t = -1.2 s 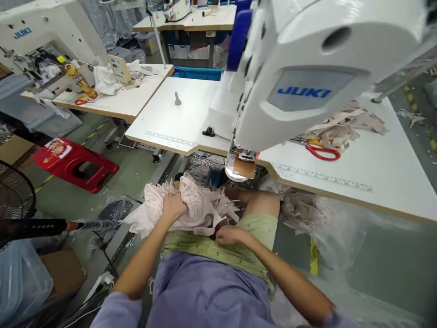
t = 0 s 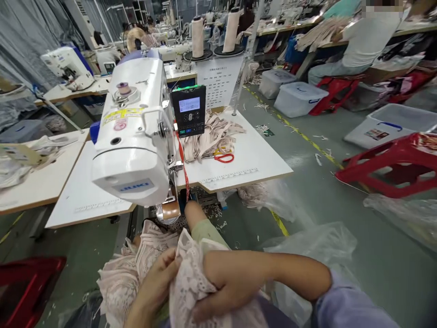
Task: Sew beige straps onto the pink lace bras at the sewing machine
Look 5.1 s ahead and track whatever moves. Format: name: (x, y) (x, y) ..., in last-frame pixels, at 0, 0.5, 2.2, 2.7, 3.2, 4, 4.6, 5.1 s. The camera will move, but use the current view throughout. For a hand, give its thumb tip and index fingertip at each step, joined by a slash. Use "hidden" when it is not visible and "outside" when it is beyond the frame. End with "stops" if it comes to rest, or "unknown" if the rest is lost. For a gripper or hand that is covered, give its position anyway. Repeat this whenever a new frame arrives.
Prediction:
pink lace bra: (195, 278) (213, 250) (183, 242) (183, 240) (183, 238) (180, 233) (178, 233) (180, 246)
beige strap: hidden (204, 152) hidden hidden hidden hidden hidden (192, 218)
left hand: (183, 258)/(188, 256) (201, 231)/(197, 246) (168, 217)/(176, 211) (168, 217)/(175, 212) (167, 219)/(174, 213) (164, 220)/(170, 213) (160, 219)/(157, 216) (177, 253)/(174, 257)
right hand: (199, 327)/(199, 323) (199, 149)/(205, 156) unknown

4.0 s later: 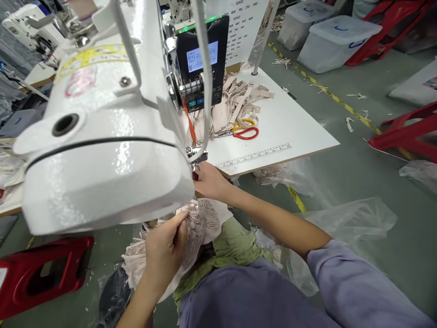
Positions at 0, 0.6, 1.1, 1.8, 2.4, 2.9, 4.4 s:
pink lace bra: (199, 228) (197, 227) (201, 240) (200, 249) (205, 246) stops
left hand: (181, 222)/(188, 212) (176, 219)/(172, 215) (202, 259)/(198, 260) (161, 271)/(160, 257) unknown
right hand: (185, 180)/(186, 178) (188, 181)/(189, 182) (204, 242)/(205, 238) unknown

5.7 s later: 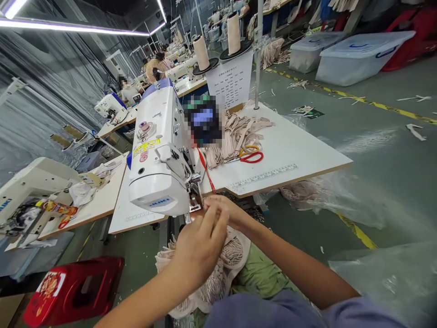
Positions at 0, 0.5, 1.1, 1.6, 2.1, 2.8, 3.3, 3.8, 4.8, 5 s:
thread snips on red cord: hidden hidden (304, 230) (208, 237) (213, 228) (223, 221) (202, 209) (210, 222) (213, 225) (240, 224)
sewing thread: (207, 202) (192, 224) (194, 222) (196, 224) (192, 221) (190, 214) (191, 211) (197, 218) (204, 222) (197, 216)
left hand: (215, 233)/(224, 216) (188, 230)/(190, 228) (193, 227)/(193, 227) (195, 228)/(195, 229) (191, 227)/(193, 227) (188, 212)/(187, 217) (188, 212)/(189, 220) (197, 226)/(196, 221) (202, 223)/(204, 229) (196, 217)/(197, 232)
right hand: (205, 202)/(210, 209) (219, 185)/(216, 191) (292, 216)/(290, 219) (206, 234)/(202, 250) (215, 221)/(209, 237) (209, 224)/(212, 226) (196, 210)/(191, 205) (203, 227)/(207, 228) (215, 217)/(213, 231) (236, 214)/(235, 216)

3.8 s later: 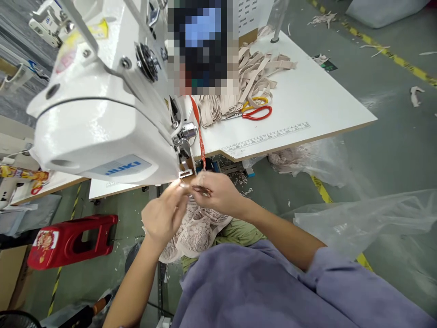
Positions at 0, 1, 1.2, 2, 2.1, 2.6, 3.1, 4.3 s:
thread snips on red cord: (200, 190) (204, 193) (232, 188) hidden hidden hidden hidden hidden
sewing thread: (184, 185) (193, 189) (185, 182) (182, 182) (182, 182) (183, 175) (182, 183) hidden
left hand: (184, 194)/(183, 188) (191, 190)/(193, 198) (183, 183)/(184, 200) (177, 180)/(179, 197) (177, 179)/(179, 197) (180, 176)/(175, 190) (181, 207)/(182, 199) (182, 224)/(182, 223)
right hand: (191, 195)/(197, 196) (207, 184)/(204, 199) (229, 178)/(227, 180) (240, 190)/(241, 183) (237, 189)/(237, 183) (189, 175)/(178, 174) (190, 165)/(191, 170) (208, 102)/(214, 102)

